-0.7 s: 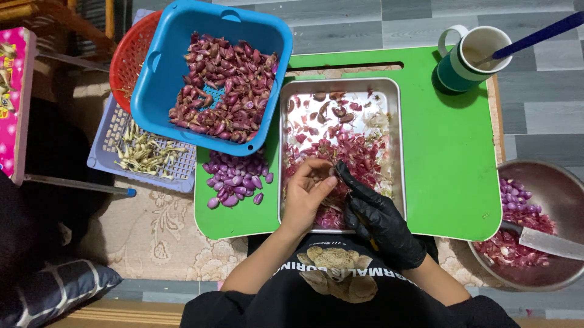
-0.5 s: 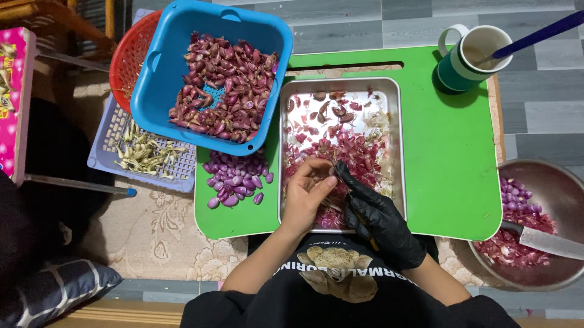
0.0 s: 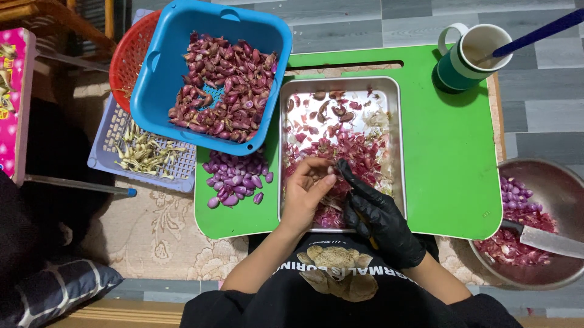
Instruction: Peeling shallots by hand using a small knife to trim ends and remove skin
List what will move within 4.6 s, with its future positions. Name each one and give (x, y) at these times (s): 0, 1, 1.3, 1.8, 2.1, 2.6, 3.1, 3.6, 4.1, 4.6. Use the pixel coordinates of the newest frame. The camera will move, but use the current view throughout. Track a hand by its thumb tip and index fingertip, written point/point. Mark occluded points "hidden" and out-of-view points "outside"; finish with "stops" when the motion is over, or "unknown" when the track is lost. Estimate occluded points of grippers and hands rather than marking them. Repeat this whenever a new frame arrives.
left hand: (334, 176)/(330, 162) (331, 185)/(323, 169) (331, 189)/(321, 175) (325, 179)/(322, 165) (330, 186)/(328, 172) (332, 188)/(327, 173) (329, 185)/(329, 172) (331, 185)/(330, 172) (329, 183)/(329, 167) (328, 179)/(331, 167)
right hand: (352, 194)/(343, 178) (345, 212)/(333, 183) (345, 207)/(333, 184) (348, 203)/(337, 180) (347, 204)/(336, 186) (346, 206)/(335, 184) (346, 207)/(335, 181) (349, 203)/(336, 178) (345, 208)/(337, 180) (358, 195)/(347, 173)

